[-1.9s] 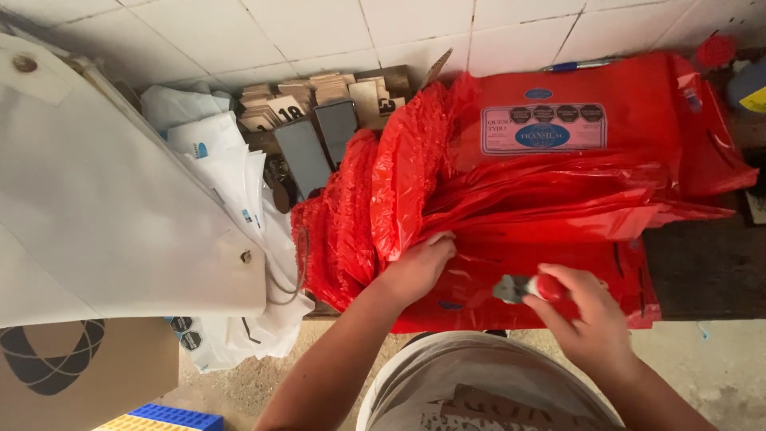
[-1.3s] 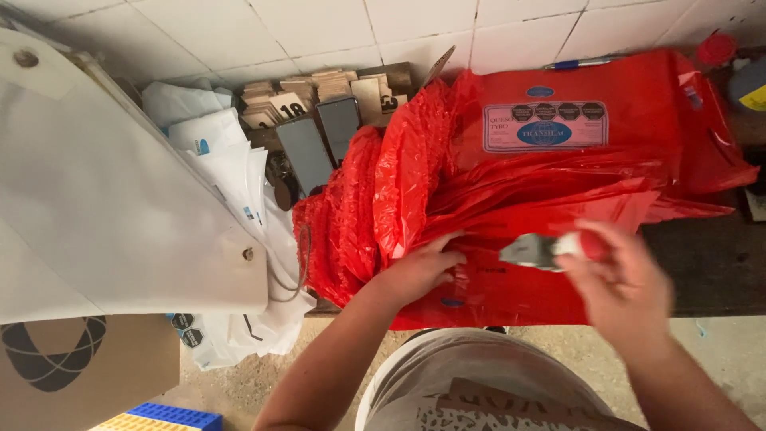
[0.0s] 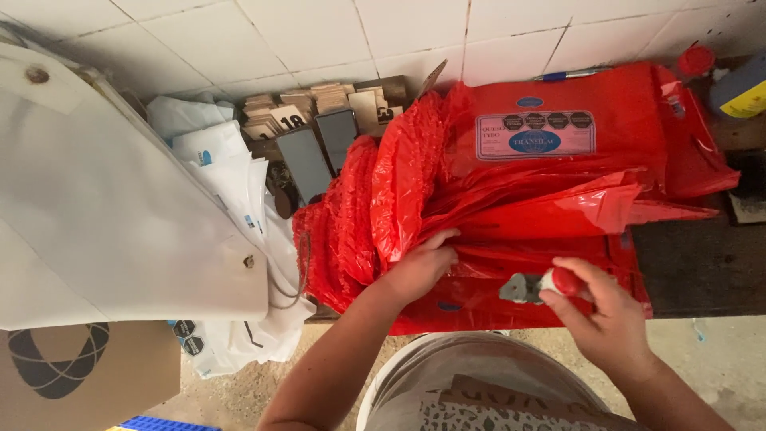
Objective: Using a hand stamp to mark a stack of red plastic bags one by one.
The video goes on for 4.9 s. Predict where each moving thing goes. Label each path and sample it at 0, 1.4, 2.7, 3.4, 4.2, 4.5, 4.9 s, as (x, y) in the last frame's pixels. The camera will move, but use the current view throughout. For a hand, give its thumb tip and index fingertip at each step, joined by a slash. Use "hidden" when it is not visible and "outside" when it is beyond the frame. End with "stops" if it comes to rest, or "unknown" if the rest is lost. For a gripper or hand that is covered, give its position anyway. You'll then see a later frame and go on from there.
hand stamp with red knob: (539, 286) (503, 289) (524, 252) (500, 296) outside outside outside
stack of red plastic bags: (521, 210) (521, 210) (524, 214) (523, 220) (535, 216) (544, 209) (546, 209)
left hand: (448, 265)/(447, 270) (456, 252)/(455, 251) (445, 283)/(448, 273) (456, 292)/(461, 279) (465, 296)/(461, 299) (469, 294)/(466, 296) (472, 288)/(468, 288)
right hand: (547, 299)/(557, 265) (504, 301)/(511, 271) (533, 251)/(541, 228) (498, 303)/(503, 278) outside outside outside

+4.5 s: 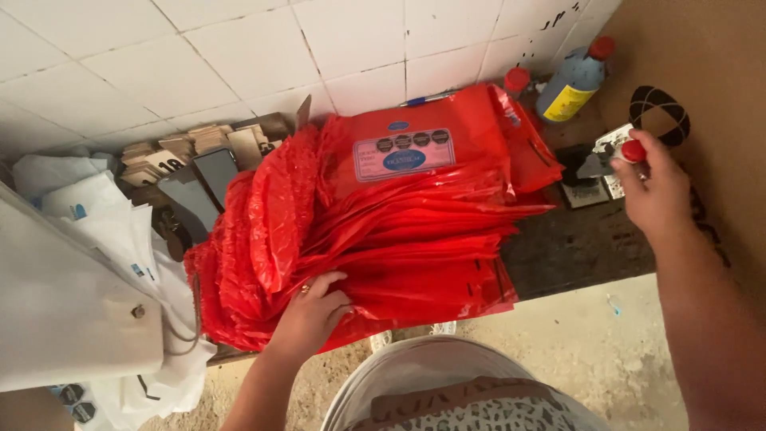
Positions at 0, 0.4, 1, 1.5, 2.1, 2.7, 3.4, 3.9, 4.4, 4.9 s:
hand stamp with red knob: (610, 159) (594, 151) (489, 225) (386, 298) (438, 276) (375, 300) (433, 298) (403, 317) (405, 260) (379, 295)
stack of red plastic bags: (405, 218) (407, 217) (404, 219) (399, 223) (399, 221) (384, 226) (398, 221) (394, 221) (404, 217) (397, 221)
left hand: (347, 306)/(346, 309) (349, 299)/(347, 300) (342, 280)/(340, 275) (359, 319)/(361, 284) (353, 314)/(348, 315) (337, 298)/(337, 297) (351, 315)/(346, 307) (341, 277)/(340, 285) (357, 305)/(355, 295) (349, 311)/(348, 297)
right hand: (618, 163)/(631, 135) (597, 151)/(604, 128) unknown

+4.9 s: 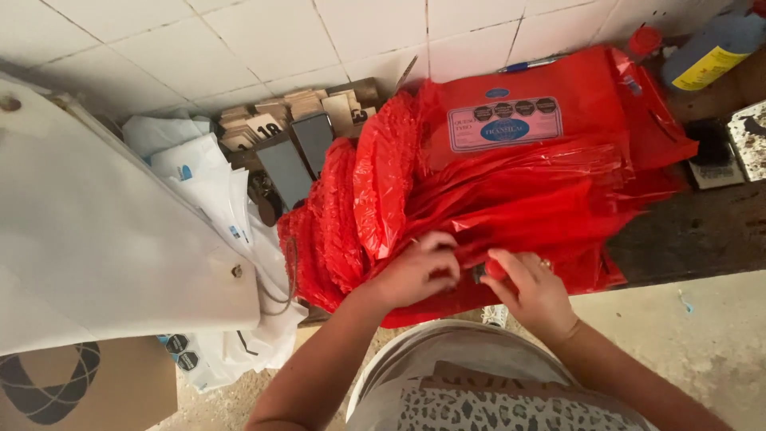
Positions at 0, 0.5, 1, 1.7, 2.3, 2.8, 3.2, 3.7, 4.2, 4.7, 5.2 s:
hand stamp with red knob: (488, 271) (508, 278) (536, 235) (491, 253) (487, 267) (534, 225) outside (741, 123) (608, 192) (478, 259) (545, 231)
left hand: (451, 285)/(452, 271) (445, 253)/(444, 259) (452, 281)/(445, 279) (450, 308)/(458, 285) (437, 247)/(439, 246) (457, 303)/(458, 276) (445, 288)/(444, 288) (439, 270)/(434, 269) (445, 271)/(436, 230) (431, 293)/(440, 264) (429, 280)/(423, 285)
right hand: (483, 277)/(489, 250) (520, 285)/(520, 259) (548, 238)/(551, 214) (492, 263)/(495, 235) (487, 278)/(492, 251) (552, 220)/(555, 190) outside (754, 121)/outside unknown

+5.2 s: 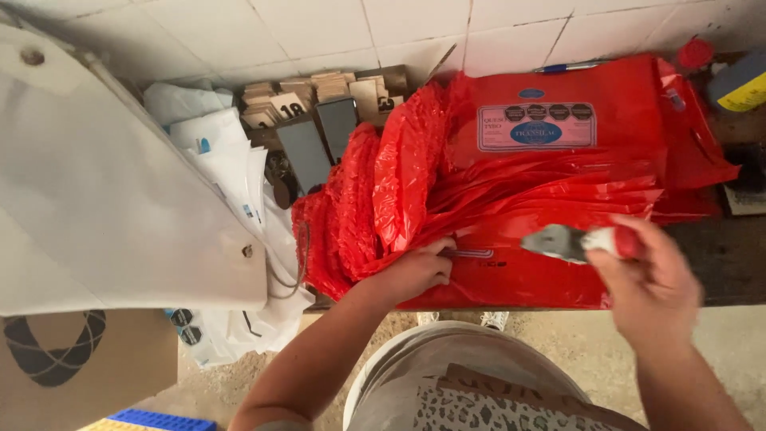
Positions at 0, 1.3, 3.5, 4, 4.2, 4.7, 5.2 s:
hand stamp with red knob: (577, 243) (548, 283) (735, 214) (529, 278) (542, 276) (487, 262) (497, 263)
left hand: (444, 280)/(437, 284) (454, 261)/(450, 260) (456, 289)/(457, 277) (453, 263)/(454, 266) (453, 260)/(450, 264) (450, 248)/(452, 244) (444, 265)/(454, 260)
right hand: (591, 256)/(611, 222) (553, 285)/(568, 251) (745, 216)/(755, 176) (536, 290)/(539, 253) (553, 278)/(557, 251) (483, 273)/(492, 246) (503, 275)/(515, 244)

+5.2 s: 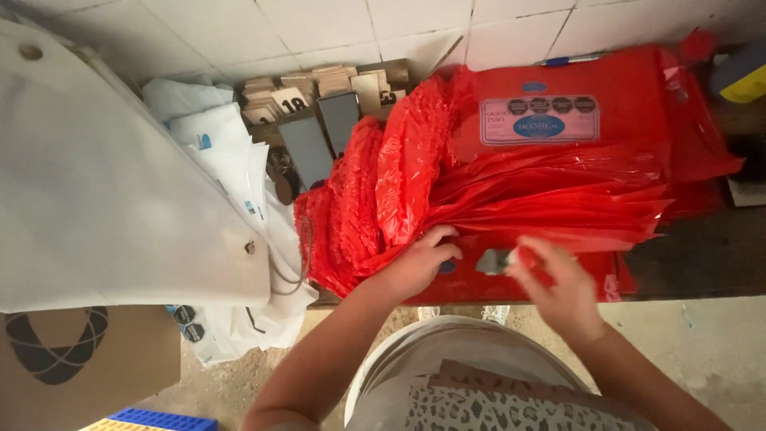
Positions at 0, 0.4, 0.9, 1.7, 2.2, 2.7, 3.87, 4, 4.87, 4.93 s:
hand stamp with red knob: (505, 260) (545, 245) (568, 248) (578, 245) (506, 252) (530, 274) (495, 268) (495, 249) (485, 276) (485, 275)
left hand: (450, 262)/(460, 257) (464, 283)/(477, 273) (448, 270)/(450, 273) (461, 254)/(454, 253) (454, 297)/(460, 273) (455, 238)/(456, 244) (458, 242)/(459, 236) (454, 284)/(461, 267) (450, 276)/(455, 265) (444, 292)/(449, 273)
right hand: (512, 272)/(523, 240) (572, 229)/(563, 210) (594, 244)/(596, 222) (589, 258)/(609, 223) (507, 264)/(514, 235) (536, 279)/(540, 256) (487, 275)/(494, 252) (492, 258)/(497, 231) (480, 285)/(484, 259) (483, 290)/(486, 265)

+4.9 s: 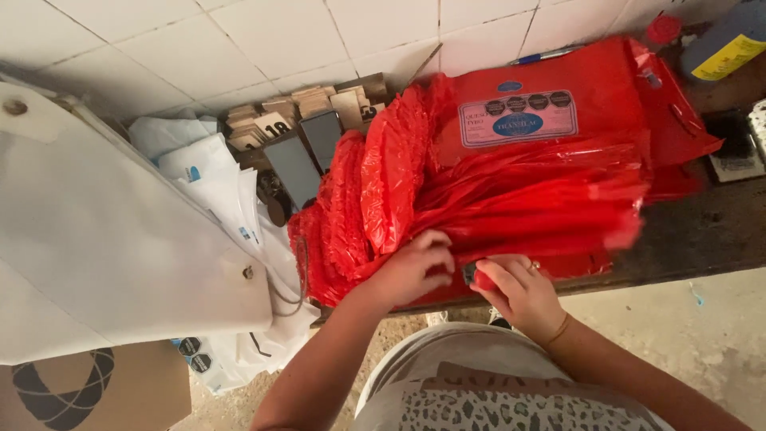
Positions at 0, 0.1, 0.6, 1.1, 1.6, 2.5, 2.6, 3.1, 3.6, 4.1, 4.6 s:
hand stamp with red knob: (479, 277) (478, 275) (640, 189) outside outside (481, 247) (477, 244) (510, 232) (516, 273) (497, 235) (550, 256)
left hand: (445, 279)/(448, 268) (441, 296)/(444, 277) (442, 258)/(437, 265) (444, 248)/(435, 256) (462, 270)/(446, 244) (442, 293)/(448, 264) (440, 295)/(446, 266) (441, 283)/(440, 267) (436, 253)/(435, 258) (433, 293)/(445, 280) (438, 254)/(436, 258)
right hand: (475, 286)/(475, 260) (479, 290)/(478, 265) (669, 188)/(685, 158) outside outside (481, 258)/(480, 226) (477, 256)/(476, 225) (524, 243)/(529, 211) (524, 285)/(524, 259) (507, 237)/(504, 217) (562, 259)/(564, 235)

